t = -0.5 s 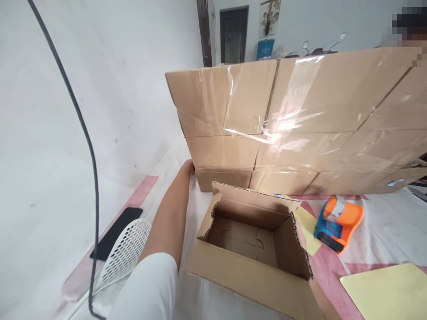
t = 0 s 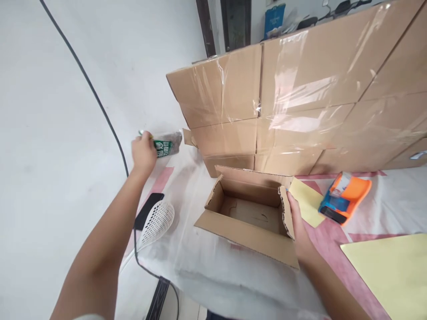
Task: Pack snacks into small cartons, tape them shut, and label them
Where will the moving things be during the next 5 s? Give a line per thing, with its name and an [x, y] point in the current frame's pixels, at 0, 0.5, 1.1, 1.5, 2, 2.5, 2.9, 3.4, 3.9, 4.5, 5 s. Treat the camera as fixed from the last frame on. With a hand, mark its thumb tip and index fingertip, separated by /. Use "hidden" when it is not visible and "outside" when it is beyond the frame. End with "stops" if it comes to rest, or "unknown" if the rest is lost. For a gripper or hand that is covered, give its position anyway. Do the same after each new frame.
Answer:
small brown cardboard carton: hidden hidden [244, 232] [253, 223] [249, 220] [245, 217] [250, 222] [252, 225] [247, 225] [242, 223] [240, 225]
clear and green snack bag: [163, 144] [228, 211] [250, 206] [269, 221] [261, 223] [261, 223] [261, 223] hidden hidden hidden hidden
left hand: [152, 141]/[153, 141] [182, 180]/[171, 175] [216, 190]/[210, 187] [240, 203]/[238, 200] [224, 201]/[230, 173] [220, 208]/[234, 181] [189, 216]/[216, 200] [221, 220]/[227, 204] [239, 244]/[240, 219] [237, 242]/[236, 220] [223, 243]/[228, 223]

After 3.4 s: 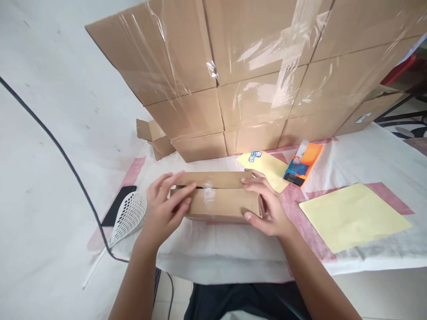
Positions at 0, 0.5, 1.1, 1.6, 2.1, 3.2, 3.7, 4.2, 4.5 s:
small brown cardboard carton: [217, 197] [214, 199] [210, 198] [209, 200] [214, 200] [213, 201] [210, 201] [210, 203] [209, 205]
small blue and white sticker: hidden hidden hidden [248, 203] [256, 207] [252, 209] stops
left hand: [188, 199]/[193, 182] [208, 218]/[206, 194] [206, 217]/[202, 196] [194, 220]/[194, 200] [200, 220]/[202, 200] [195, 221]/[202, 201] stops
right hand: [243, 211]/[245, 189] [287, 175]/[280, 169] [254, 178]/[251, 170] [254, 207]/[248, 200] [259, 206]/[260, 210] [254, 208]/[253, 209] [254, 206]/[253, 206] [254, 205]/[253, 209] [256, 206]/[256, 210]

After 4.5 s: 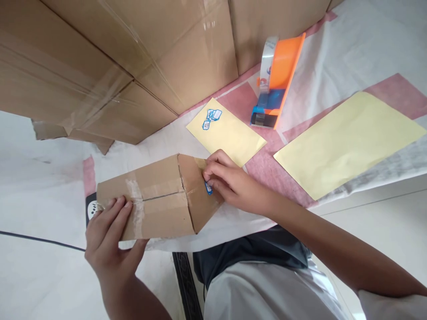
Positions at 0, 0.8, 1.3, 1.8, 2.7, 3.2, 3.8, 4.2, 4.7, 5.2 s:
small brown cardboard carton: [158, 196] [158, 195] [157, 192] [156, 193] [158, 196] [153, 196] [149, 201] [141, 205] stops
orange and blue tape dispenser: [276, 83] [276, 83] [276, 83] [276, 83] [276, 83] [268, 94] [268, 121] [236, 245] [268, 210] [303, 180]
small blue and white sticker: [209, 188] [210, 188] [206, 124] hidden hidden hidden hidden hidden hidden hidden
left hand: [147, 222]/[128, 204] [149, 223]/[126, 206] [150, 221]/[125, 207] [151, 221]/[126, 207] [149, 223]/[126, 209] [150, 222]/[124, 208] [151, 230]/[122, 220] [235, 235]/[231, 214] [247, 240]/[249, 228] [261, 239]/[257, 233]
right hand: [214, 179]/[210, 187] [218, 185]/[215, 192] [217, 126]/[207, 124] [197, 123]/[187, 113] [218, 110]/[215, 102] [264, 96]/[267, 94] [275, 118]/[266, 125] [258, 250]/[265, 268] [279, 216]/[288, 240] [309, 170]/[322, 202]

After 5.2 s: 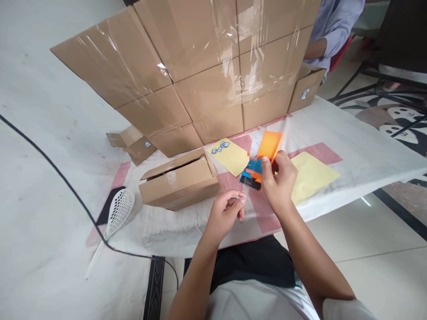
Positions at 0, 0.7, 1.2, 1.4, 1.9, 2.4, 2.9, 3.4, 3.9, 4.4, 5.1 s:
small brown cardboard carton: [179, 180] [179, 180] [179, 180] [179, 180] [179, 180] [179, 180] [181, 180] [184, 178] [169, 181] [166, 178] [163, 174]
yellow backing sheet with blue stickers: [229, 156] [229, 156] [229, 156] [229, 156] [229, 156] [229, 156] [229, 156] [229, 156] [229, 156] [226, 155] [211, 151]
orange and blue tape dispenser: [261, 158] [250, 162] [252, 173] [271, 148] [251, 149] stops
strip of clear tape: [246, 192] [241, 191] [244, 193] [244, 201] [224, 204] [186, 204] [163, 179] [166, 173] [158, 171] stops
left hand: [247, 197]/[245, 201] [245, 197]/[238, 210] [248, 199]/[244, 209] [245, 202]/[242, 212] [223, 207]/[222, 203] [192, 214]/[189, 196] [175, 189]/[168, 173] [176, 188]/[174, 176] [162, 197]/[160, 178] [159, 194]/[155, 175] [177, 187]/[179, 179]
right hand: [264, 157]/[271, 172] [254, 157]/[258, 169] [254, 157]/[260, 168] [274, 141]/[276, 153] [232, 180]/[233, 180] [199, 192]/[203, 200] [171, 168]/[174, 173] [177, 167]/[184, 154] [242, 140]/[240, 141] [229, 151]/[229, 143] [212, 151]/[214, 158]

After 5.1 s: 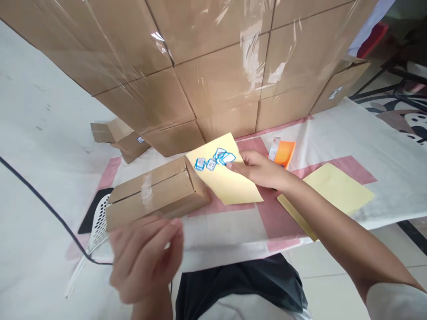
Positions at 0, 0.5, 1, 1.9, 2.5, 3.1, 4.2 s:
yellow backing sheet with blue stickers: [224, 170] [247, 212] [242, 198] [249, 214] [227, 213] [234, 176] [235, 165]
small blue and white sticker: hidden hidden hidden hidden hidden [210, 204] [207, 181]
left hand: [176, 216]/[179, 213] [234, 183]/[241, 173] [232, 181]/[246, 176] [236, 181]/[240, 182] [232, 187]/[236, 189] [205, 206]/[207, 212] [172, 207]/[162, 196]
right hand: [223, 165]/[225, 173] [240, 186]/[240, 196] [242, 177]/[250, 191] [248, 173]/[263, 189] [234, 181]/[247, 194] [240, 157]/[256, 169] [208, 184]/[209, 190]

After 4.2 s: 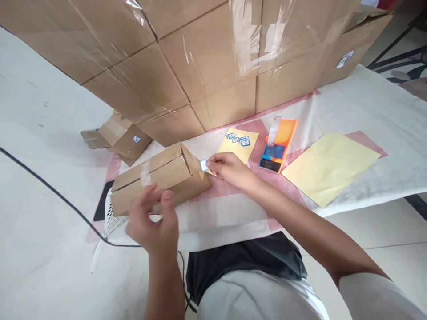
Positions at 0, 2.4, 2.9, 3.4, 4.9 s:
open brown carton with label: hidden [107, 156] [107, 156] [95, 155] hidden

